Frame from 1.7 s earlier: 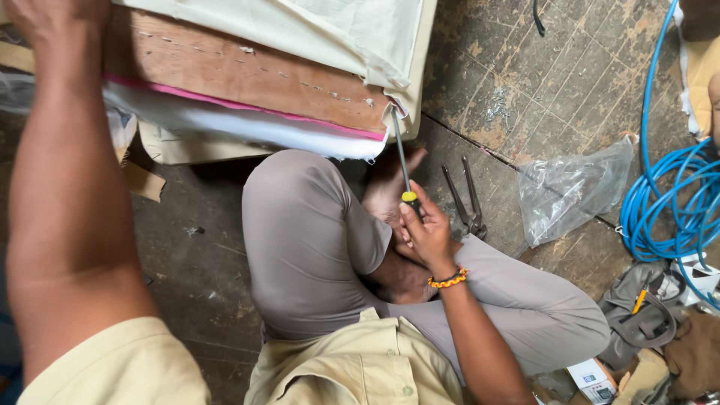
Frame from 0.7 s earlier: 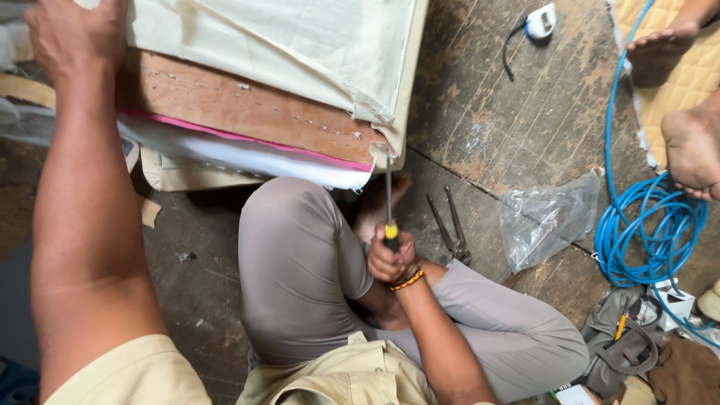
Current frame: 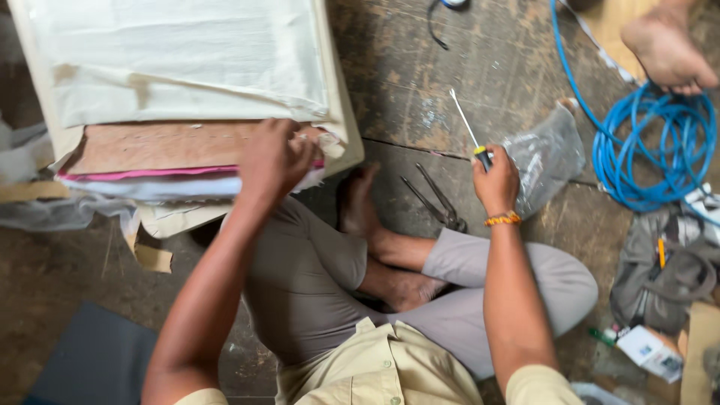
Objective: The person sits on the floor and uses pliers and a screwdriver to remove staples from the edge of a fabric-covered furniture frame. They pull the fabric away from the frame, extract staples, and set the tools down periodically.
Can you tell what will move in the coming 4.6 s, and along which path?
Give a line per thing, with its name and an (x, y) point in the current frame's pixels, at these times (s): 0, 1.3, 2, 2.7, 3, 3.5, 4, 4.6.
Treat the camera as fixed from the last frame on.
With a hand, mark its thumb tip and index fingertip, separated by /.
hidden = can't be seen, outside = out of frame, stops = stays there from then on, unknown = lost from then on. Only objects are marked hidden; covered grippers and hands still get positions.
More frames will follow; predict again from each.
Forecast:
yellow and black screwdriver: (478, 146) (466, 153) (467, 159) stops
upholstered panel with exposed wood and pink trim: (191, 84) (202, 84) (202, 65) outside outside outside outside (709, 15)
square cream seat cushion: (180, 218) (180, 218) (180, 218) (180, 218) (180, 218) (180, 218) (180, 218) (227, 81)
left hand: (303, 139)/(288, 126) (173, 199)/(162, 195) (178, 167)/(188, 165) (223, 127)/(240, 112) (334, 115)/(341, 106) (364, 176)/(355, 168) (373, 191)/(368, 171) (132, 134)/(105, 119)
right hand: (473, 159)/(485, 148) (444, 146)/(458, 138) (325, 115)/(317, 115) (428, 168)/(423, 132) (574, 145)/(578, 125) (715, 44)/(718, 18) (652, 48)/(646, 40) (358, 111)/(365, 102)

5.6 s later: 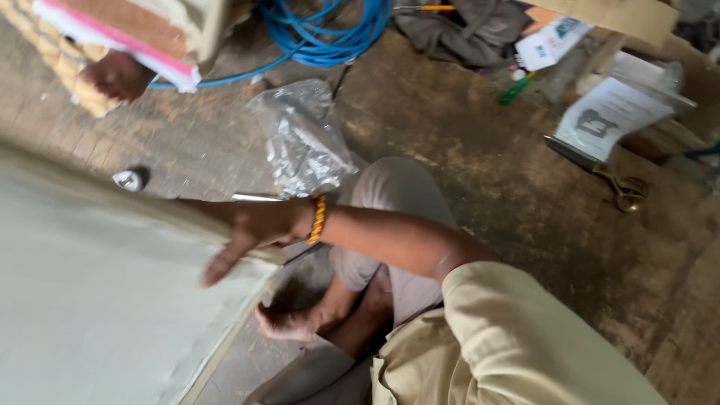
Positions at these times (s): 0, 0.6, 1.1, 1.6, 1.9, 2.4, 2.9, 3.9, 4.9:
square cream seat cushion: (101, 298) (374, 37) (377, 33) stops
black metal pincers: (313, 238) (313, 238) (313, 238) (313, 238) (301, 249) (314, 242) (316, 241) outside outside
left hand: (60, 398)/(52, 365) (162, 300)/(161, 276) outside (259, 388)/(241, 387) (319, 316)/(312, 306) (334, 307)/(324, 306) (339, 295)/(330, 299) outside outside
right hand: (221, 274)/(174, 218) (458, 96)/(446, 74) unknown

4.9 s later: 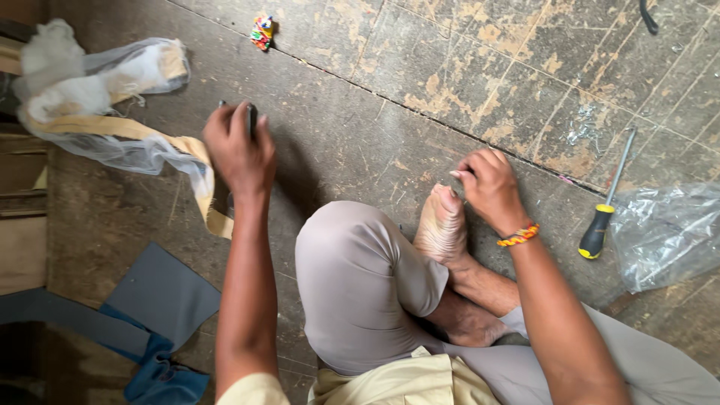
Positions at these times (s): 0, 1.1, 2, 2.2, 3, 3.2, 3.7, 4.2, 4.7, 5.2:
yellow and black screwdriver: (608, 202) (608, 202) (595, 196) (554, 218) (546, 193) (543, 201) (511, 237) (566, 204) (558, 192) (511, 233)
black metal pincers: (245, 118) (243, 164) stops
bunch of loose metal staples: (584, 126) (584, 126) (584, 126) (584, 126) (584, 126) (584, 126) (554, 125) (521, 123) (488, 121) (492, 115)
right hand: (460, 170)/(466, 168) (484, 181)/(485, 175) (576, 196)/(593, 195) (541, 217)/(557, 210) (538, 193)/(546, 189) (533, 202)/(542, 196) (502, 242)/(511, 230) (551, 211)/(562, 202) (544, 197)/(554, 189) (502, 241)/(511, 228)

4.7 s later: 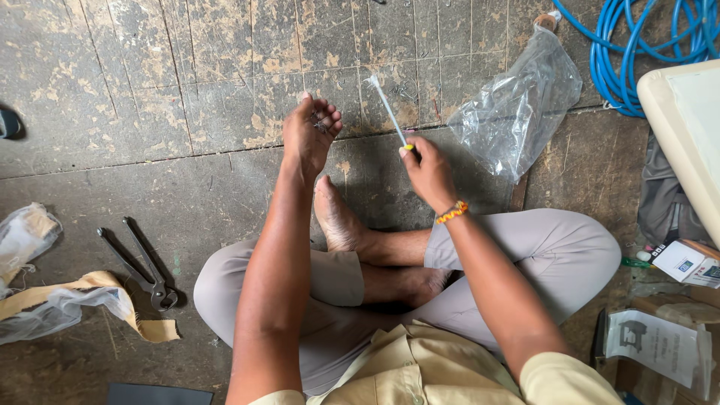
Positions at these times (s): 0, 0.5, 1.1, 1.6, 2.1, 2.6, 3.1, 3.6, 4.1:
yellow and black screwdriver: (405, 143) (374, 194) (422, 150) (421, 149) (411, 159) (379, 200) (436, 162) (414, 159) (402, 172)
bunch of loose metal staples: (321, 123) (316, 117) (310, 110) (314, 113) (327, 121) (316, 116) (304, 109) (308, 112) (325, 125)
left hand: (306, 96)/(324, 104) (303, 97)/(319, 117) (296, 82)/(311, 95) (304, 87)/(318, 96) (315, 93)/(336, 104) (291, 86)/(311, 107) (288, 79)/(303, 93) (293, 81)/(309, 92) (310, 91)/(332, 104)
right hand: (402, 152)/(407, 142) (378, 204)/(379, 190) (419, 156)/(424, 149) (418, 158)/(424, 150) (410, 170)/(415, 158) (383, 208)/(384, 193) (435, 168)/(440, 161) (415, 167)/(419, 157) (405, 181)/(407, 169)

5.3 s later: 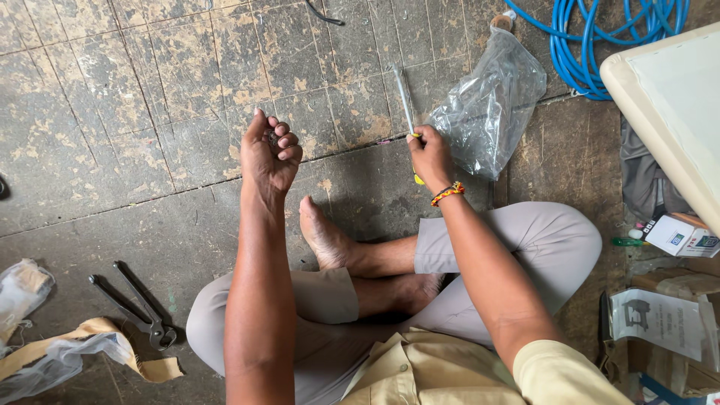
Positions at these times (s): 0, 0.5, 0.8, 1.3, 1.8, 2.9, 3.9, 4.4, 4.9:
yellow and black screwdriver: (413, 130) (415, 134) (414, 133) (407, 140) (363, 196) (393, 80) (405, 72) (400, 70) (370, 163)
bunch of loose metal staples: (272, 138) (281, 138) (284, 137) (293, 139) hidden (291, 135) (294, 136) (295, 135) (306, 142)
left hand: (255, 109)/(270, 124) (264, 112)/(280, 121) (267, 112)/(283, 121) (274, 112)/(293, 122) (284, 111)/(313, 133) (262, 102)/(288, 123) (276, 108)/(291, 122) (279, 106)/(293, 119) (272, 111)/(309, 125)
right hand: (407, 132)/(414, 127) (409, 135)/(415, 131) (409, 136)/(415, 131) (405, 148)/(407, 141) (365, 204)/(365, 190) (391, 82)/(393, 68) (403, 72)/(406, 62) (396, 71)/(400, 61) (377, 175)/(374, 156)

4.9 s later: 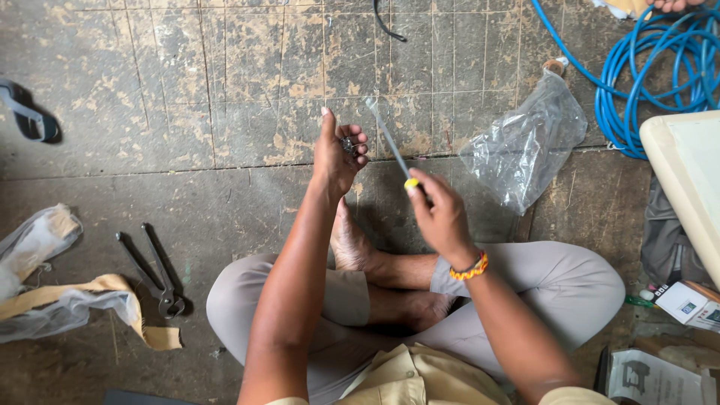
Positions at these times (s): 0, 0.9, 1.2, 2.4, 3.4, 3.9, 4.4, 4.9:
yellow and black screwdriver: (408, 177) (431, 162) (429, 160) (405, 152) (380, 198) (385, 187) (366, 81) (380, 140)
bunch of loose metal staples: (349, 145) (326, 132) (333, 133) (324, 131) hidden hidden (302, 124) hidden
left hand: (323, 110)/(354, 129) (305, 99)/(322, 123) (321, 101)/(335, 119) (311, 99)/(325, 113) (321, 108)/(331, 141) (272, 100)/(291, 130) (275, 95)/(297, 109) (298, 101)/(331, 110)
right hand: (413, 189)/(414, 170) (431, 173)/(434, 159) (430, 166)/(433, 156) (405, 161)/(407, 150) (386, 206)/(384, 192) (392, 195)/(390, 180) (367, 84)/(368, 72) (386, 151)/(384, 135)

